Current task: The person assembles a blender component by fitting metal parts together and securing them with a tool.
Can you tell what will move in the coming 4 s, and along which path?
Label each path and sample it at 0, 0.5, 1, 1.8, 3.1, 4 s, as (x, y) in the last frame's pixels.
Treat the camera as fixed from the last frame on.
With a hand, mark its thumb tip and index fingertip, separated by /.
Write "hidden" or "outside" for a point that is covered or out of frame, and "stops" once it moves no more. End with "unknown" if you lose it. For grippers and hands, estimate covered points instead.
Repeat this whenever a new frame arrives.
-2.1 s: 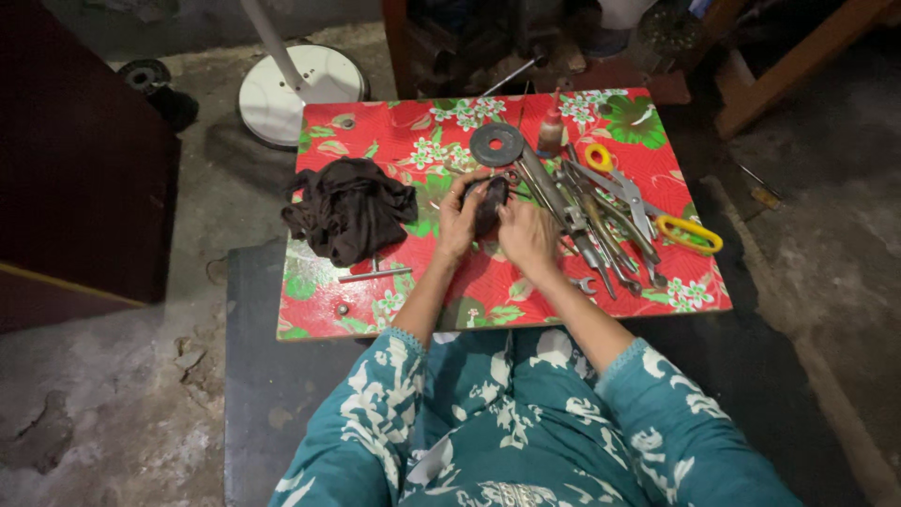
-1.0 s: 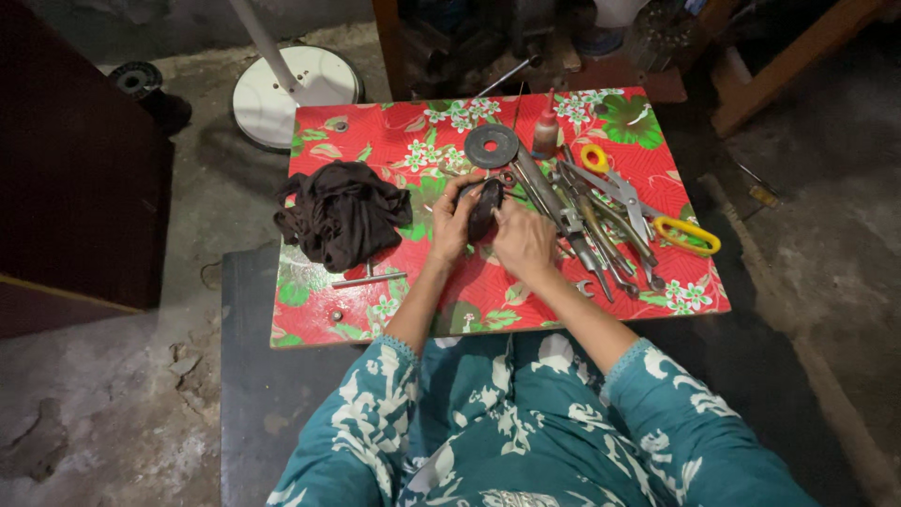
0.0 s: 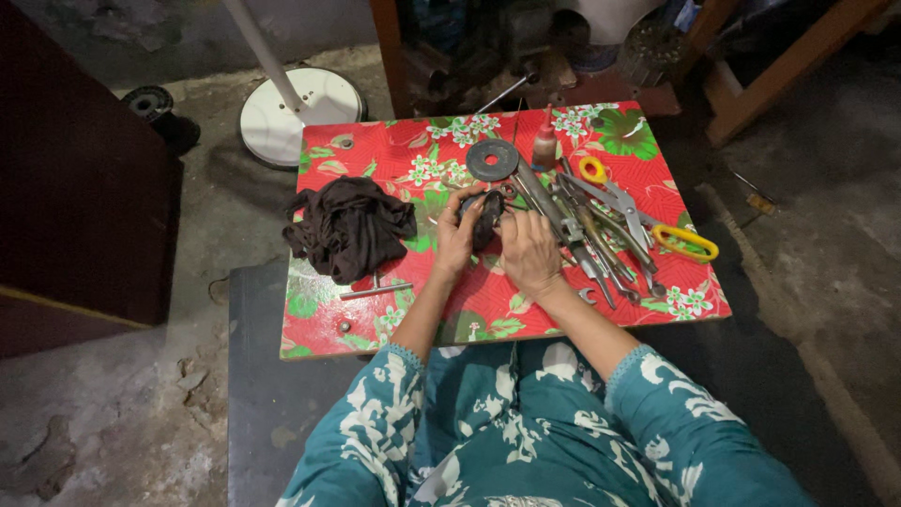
black round blender coupling base: (484, 218) (485, 221) (482, 219) (485, 220) (477, 212) (494, 173)
left hand: (478, 204)/(481, 191) (479, 206)/(481, 193) (477, 202)/(479, 190) (482, 206)/(484, 193) (452, 193)/(458, 183) (504, 195)/(485, 155)
right hand: (502, 231)/(507, 224) (497, 220)/(510, 225) (502, 242)/(517, 222) (508, 218)/(512, 224) (512, 231)/(519, 232) (525, 235)/(529, 232)

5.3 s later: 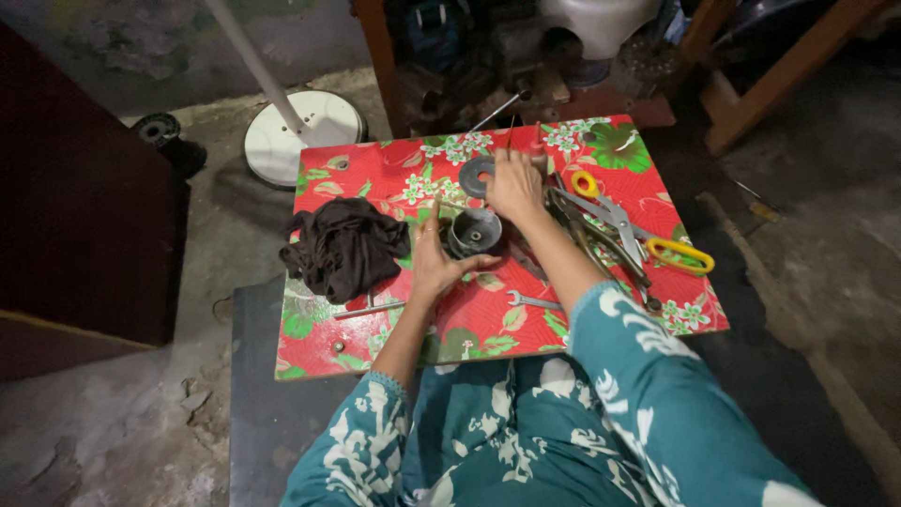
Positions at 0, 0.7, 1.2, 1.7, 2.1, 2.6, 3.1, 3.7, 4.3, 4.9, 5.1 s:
black round blender coupling base: (474, 234) (443, 221) (463, 233) (468, 234) (468, 236) (471, 242) (468, 244) (466, 247) (474, 238) (476, 241) (467, 238)
grey disc with centre hole: (477, 176) (515, 198) (489, 222) (471, 227) (471, 230) (474, 236) (468, 240) (464, 243) (471, 233) (473, 236) (467, 233)
left hand: (493, 265)/(430, 200) (440, 225)/(440, 211) (425, 224)/(463, 216) (425, 230)/(468, 225) (432, 229)/(466, 224) (431, 227)/(478, 221) (444, 227)/(450, 218) (441, 229)/(447, 222) (450, 218)/(457, 222) (450, 224)/(447, 219) (444, 219)/(452, 226)
right hand: (484, 176)/(501, 159) (527, 198)/(531, 193) (497, 238)/(500, 226) (467, 258)/(464, 249) (462, 267)/(462, 260) (486, 232)/(492, 218) (482, 239)/(493, 226) (525, 206)/(529, 192) (400, 193)/(412, 184) (423, 181)/(441, 180) (518, 195)/(538, 197)

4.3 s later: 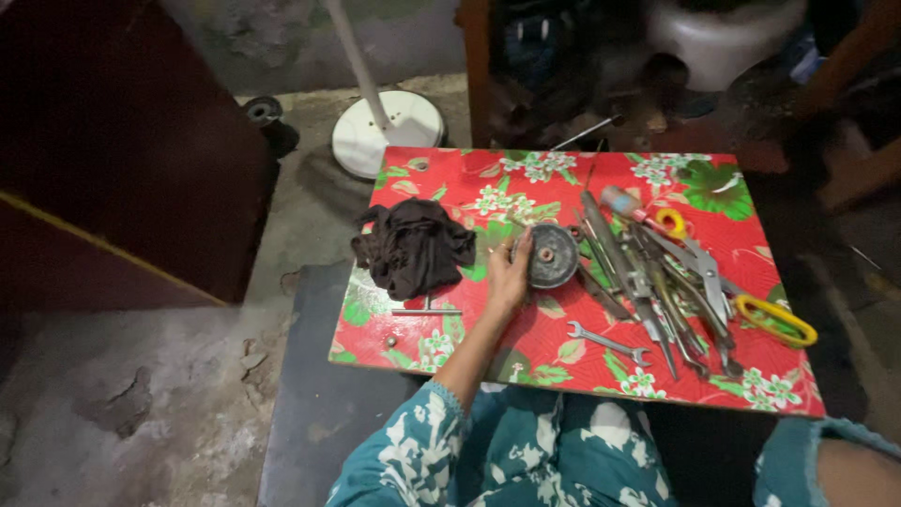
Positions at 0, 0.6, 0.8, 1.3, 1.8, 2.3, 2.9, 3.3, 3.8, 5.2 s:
black round blender coupling base: (548, 259) (548, 262) (541, 258) (521, 249) (530, 257) (536, 257) (537, 259) (536, 258) (529, 254) (521, 249)
grey disc with centre hole: (548, 255) (549, 258) (542, 253) (523, 245) (532, 253) (536, 252) (537, 253) (537, 251) (531, 249) (521, 245)
thin metal washer: hidden hidden hidden hidden (572, 235) (588, 224) (543, 253) (539, 253) (538, 251) hidden
left hand: (527, 235)/(532, 240) (526, 241)/(522, 235) (521, 235)/(526, 243) (497, 226)/(502, 236) (504, 230)/(512, 223) (511, 231)/(513, 228) (514, 232)/(516, 227) (512, 232)/(516, 229) (527, 237)/(519, 232) (494, 230)/(499, 238)
right hand: (486, 204)/(499, 196) (518, 198)/(536, 199) (630, 234)/(649, 239) (582, 236)/(582, 215) (570, 240)/(575, 221) (586, 232)/(586, 225) (548, 257)/(550, 241) (541, 266)/(548, 245) (544, 264)/(556, 244) (547, 224)/(558, 217)

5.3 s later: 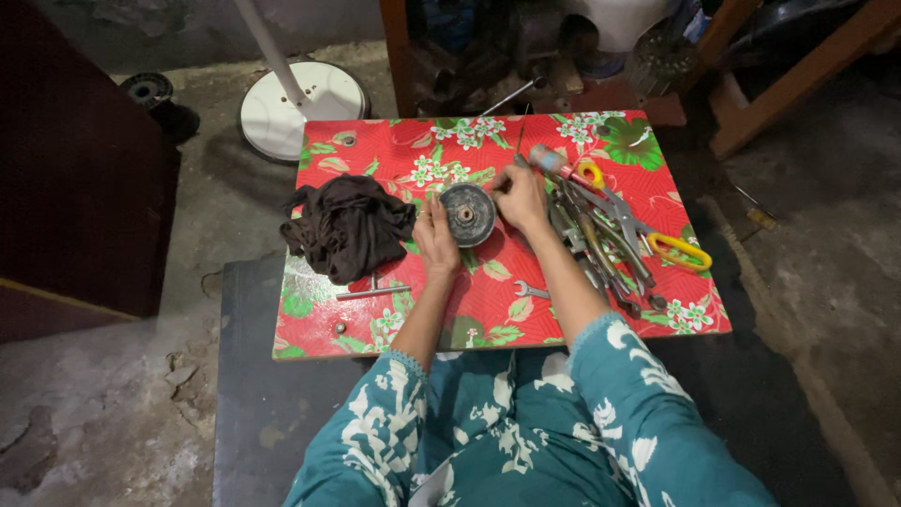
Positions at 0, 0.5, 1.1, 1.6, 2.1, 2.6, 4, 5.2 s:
small metal nut: (508, 199) (508, 199) (508, 199) (508, 199) (508, 199) (510, 209) (478, 220) (477, 221)
thin metal washer: (491, 190) (474, 220) (475, 219) (474, 219) (466, 214) (470, 217) hidden hidden
right hand: (490, 189)/(498, 183) (481, 221)/(490, 210) (476, 235)/(480, 203) (471, 235)/(478, 207) (537, 176)/(539, 163) (512, 203)/(514, 195) (476, 224)/(478, 211) (478, 233)/(481, 211)

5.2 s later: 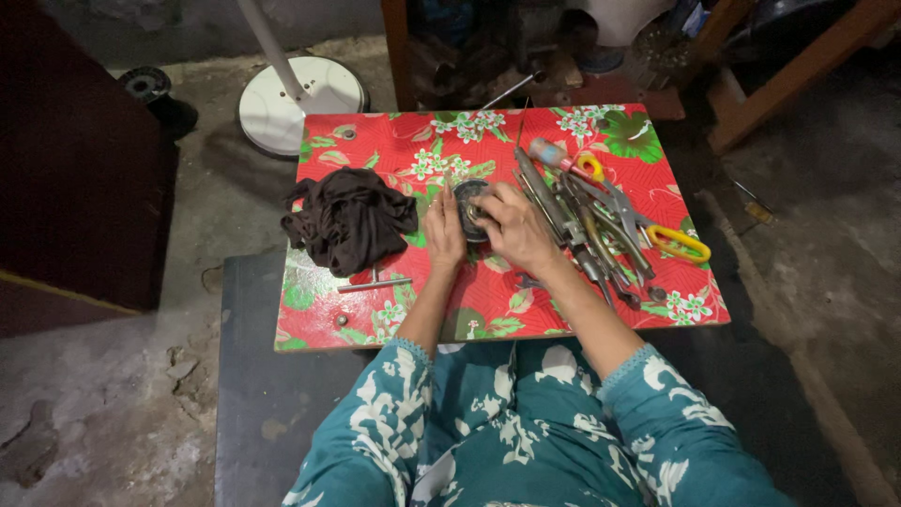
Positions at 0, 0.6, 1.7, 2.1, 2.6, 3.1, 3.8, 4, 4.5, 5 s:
black round blender coupling base: (472, 215) (472, 214) (476, 214) (476, 213) (474, 210) (468, 197) (473, 209) (481, 203) (491, 207) (478, 199)
grey disc with centre hole: (473, 210) (474, 208) (477, 208) (477, 206) (475, 204) (470, 193) (478, 205) (493, 214) (490, 210) (488, 205)
small metal nut: (476, 210) (477, 208) (485, 210) (483, 208) (491, 206) (502, 204) hidden hidden hidden hidden
left hand: (447, 192)/(452, 191) (446, 189)/(455, 203) (453, 190)/(458, 199) (457, 195)/(459, 187) (453, 195)/(457, 186) (456, 198)/(446, 183) (459, 228)/(452, 201) (469, 224)/(472, 199) (470, 231)/(460, 186) (462, 228)/(463, 195)
right hand: (477, 222)/(479, 200) (479, 216)/(480, 201) (473, 217)/(488, 196) (473, 217)/(489, 194) (483, 209)/(500, 197) (500, 208)/(505, 198) (504, 217)/(507, 184) (513, 215)/(508, 183) (515, 202)/(521, 190) (532, 195)/(521, 193)

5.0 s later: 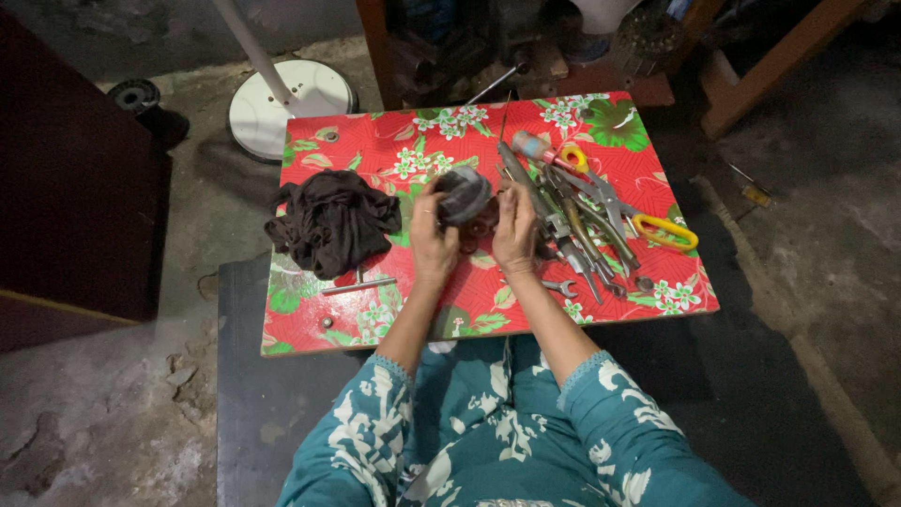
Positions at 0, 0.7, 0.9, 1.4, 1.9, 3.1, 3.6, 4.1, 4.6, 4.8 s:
black round blender coupling base: (459, 196) (455, 214) (451, 208) (453, 205) (452, 212) (458, 214) stops
small metal nut: hidden (496, 233) (497, 232) (477, 247) (477, 247) (477, 247) (477, 247) (477, 247) (465, 241) (456, 216)
thin metal washer: hidden hidden hidden (485, 221) (491, 216) (465, 207) (466, 209) hidden hidden hidden
left hand: (445, 226)/(443, 193) (435, 201)/(434, 186) (425, 192)/(424, 186) (428, 187)/(417, 192) (471, 244)/(423, 174) (474, 240)/(448, 192) (478, 244)/(454, 200) (451, 210)/(444, 193) (448, 213)/(449, 199) (450, 215)/(451, 200)
right hand: (512, 190)/(502, 189) (501, 202)/(502, 197) (489, 233)/(488, 218) (504, 227)/(503, 202) (497, 219)/(498, 216) (475, 193)/(476, 188) (473, 209)/(477, 196) (471, 265)/(477, 243) (491, 232)/(492, 228) (481, 203)/(485, 200)

